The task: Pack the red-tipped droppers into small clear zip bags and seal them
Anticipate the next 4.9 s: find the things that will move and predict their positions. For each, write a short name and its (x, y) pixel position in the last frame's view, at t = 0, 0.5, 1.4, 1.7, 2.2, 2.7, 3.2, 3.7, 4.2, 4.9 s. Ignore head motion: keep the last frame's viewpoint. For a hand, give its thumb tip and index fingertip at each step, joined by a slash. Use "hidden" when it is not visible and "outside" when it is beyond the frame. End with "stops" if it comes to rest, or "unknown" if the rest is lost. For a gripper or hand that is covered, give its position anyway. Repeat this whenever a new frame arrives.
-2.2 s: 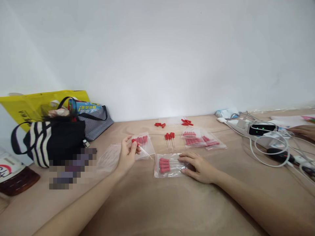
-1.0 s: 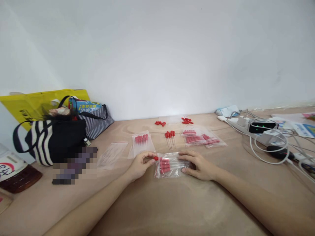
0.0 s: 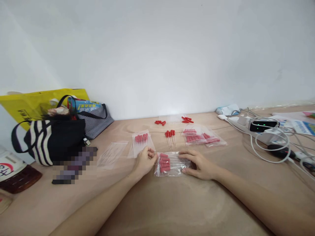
clear zip bag of red droppers: (171, 164) (169, 162) (141, 142) stops
small clear zip bag: (113, 154) (113, 154) (113, 154) (116, 149) (141, 151) (171, 168) (169, 168) (169, 168) stops
red-tipped dropper: (174, 139) (174, 139) (174, 139) (174, 139) (174, 139) (174, 139) (173, 139) (190, 138) (197, 152) (191, 156)
left hand: (157, 156)/(155, 154) (161, 159)/(160, 160) (125, 136)/(125, 134) (118, 152)/(114, 150) (135, 156)/(140, 147) (165, 176)/(170, 167) (162, 183)/(170, 171) (163, 182)/(171, 171) stops
right hand: (184, 173)/(178, 157) (184, 172)/(177, 158) (184, 171)/(178, 158) (184, 172)/(178, 158) (184, 164)/(181, 156) (181, 138)/(178, 136) (169, 128)/(169, 127) (193, 127)/(194, 131) (203, 140)/(203, 144) (199, 144)/(200, 147)

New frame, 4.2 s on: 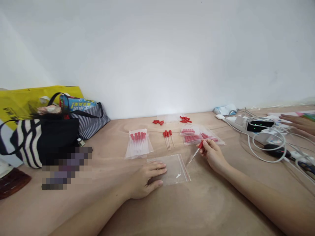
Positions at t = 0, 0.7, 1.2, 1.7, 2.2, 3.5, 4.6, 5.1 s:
red-tipped dropper: (195, 153) (190, 157) (176, 167) (172, 169) (175, 167) (173, 174) (174, 177) (174, 177)
red-tipped dropper: (172, 138) (172, 138) (172, 138) (172, 138) (172, 138) (172, 138) (180, 133) (195, 152)
right hand: (201, 140)/(202, 144) (198, 144)/(198, 147) (186, 167)/(186, 165) (183, 164)/(183, 158) (185, 161)/(185, 158) (182, 172)/(181, 173) (179, 130)/(179, 120) (197, 146)/(199, 143)

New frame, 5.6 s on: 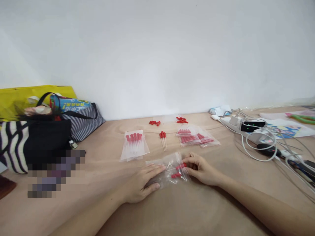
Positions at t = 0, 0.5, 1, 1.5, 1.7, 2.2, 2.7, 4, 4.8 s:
red-tipped dropper: (165, 141) (165, 141) (165, 141) (170, 134) (193, 145) (186, 155) (174, 167) hidden hidden
red-tipped dropper: (164, 141) (164, 141) (164, 141) (164, 141) (164, 141) (164, 141) (164, 141) (173, 136) (183, 154)
left hand: (158, 186)/(166, 168) (158, 185)/(167, 174) (159, 187)/(167, 175) (159, 186)/(167, 176) (159, 186)/(167, 175) (158, 185)/(166, 175) (158, 185)/(165, 168) (158, 184)/(167, 173) (158, 184)/(163, 167)
right hand: (183, 170)/(180, 169) (183, 162)/(184, 163) (162, 134)/(164, 131) (171, 124)/(172, 127) (199, 131)/(200, 135) (195, 146)/(197, 150) (179, 164)/(182, 163) (176, 130)/(173, 124) (190, 150)/(193, 148)

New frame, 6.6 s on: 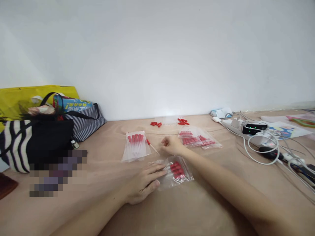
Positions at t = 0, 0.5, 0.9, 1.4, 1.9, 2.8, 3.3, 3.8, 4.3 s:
small clear zip bag: (172, 172) (172, 172) (172, 172) (172, 170) (172, 169) (172, 171) (178, 174) (171, 153) (167, 148)
red-tipped dropper: (152, 147) (176, 149) (199, 151) (195, 151) (182, 157) (172, 164) hidden hidden hidden
left hand: (159, 184)/(168, 173) (161, 189)/(169, 176) (161, 187)/(167, 168) (160, 186)/(166, 166) (160, 186)/(167, 166) (161, 186)/(168, 169) (163, 187)/(176, 179) (166, 162)/(168, 155) (165, 160)/(167, 158)

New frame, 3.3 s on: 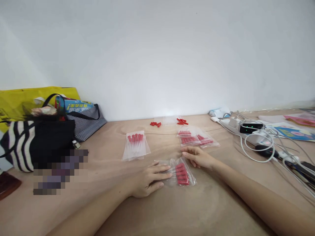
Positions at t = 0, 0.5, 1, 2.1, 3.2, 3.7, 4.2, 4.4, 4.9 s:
small clear zip bag: (176, 172) (170, 152) (166, 147) (167, 145) stops
left hand: (162, 185)/(174, 177) (165, 161)/(167, 154) (164, 159)/(166, 157) (161, 157)/(161, 155) (158, 154)/(160, 154) (158, 153)/(160, 155) (159, 154)/(160, 155) (161, 153)/(163, 154) (162, 154)/(164, 154)
right hand: (183, 156)/(181, 153) (180, 155)/(184, 150) (173, 157)/(174, 151) (173, 157)/(174, 152) (178, 151)/(178, 152) (178, 151)/(179, 154) (177, 152)/(177, 154) stops

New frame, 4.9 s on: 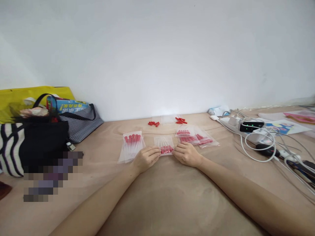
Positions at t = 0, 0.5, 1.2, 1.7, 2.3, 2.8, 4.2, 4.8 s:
clear zip bag of red droppers: (132, 145) (132, 145) (132, 145) (132, 145) (134, 145) (134, 145) (166, 147) (165, 146)
small clear zip bag: (164, 145) (164, 143) (165, 145) (165, 144) (166, 144) (168, 136) (172, 136) (172, 136)
left hand: (160, 155)/(162, 156) (167, 156)/(170, 155) (161, 154)/(162, 154) (160, 155)/(154, 155) (126, 137)/(120, 135) (129, 136)/(126, 138) (159, 156)/(160, 160) (157, 157)/(158, 160)
right hand: (173, 154)/(175, 156) (173, 153)/(174, 156) (177, 152)/(174, 154) (177, 151)/(177, 153) (163, 164)/(162, 151) (166, 152)/(164, 149) (178, 154)/(170, 149) (177, 154)/(176, 155)

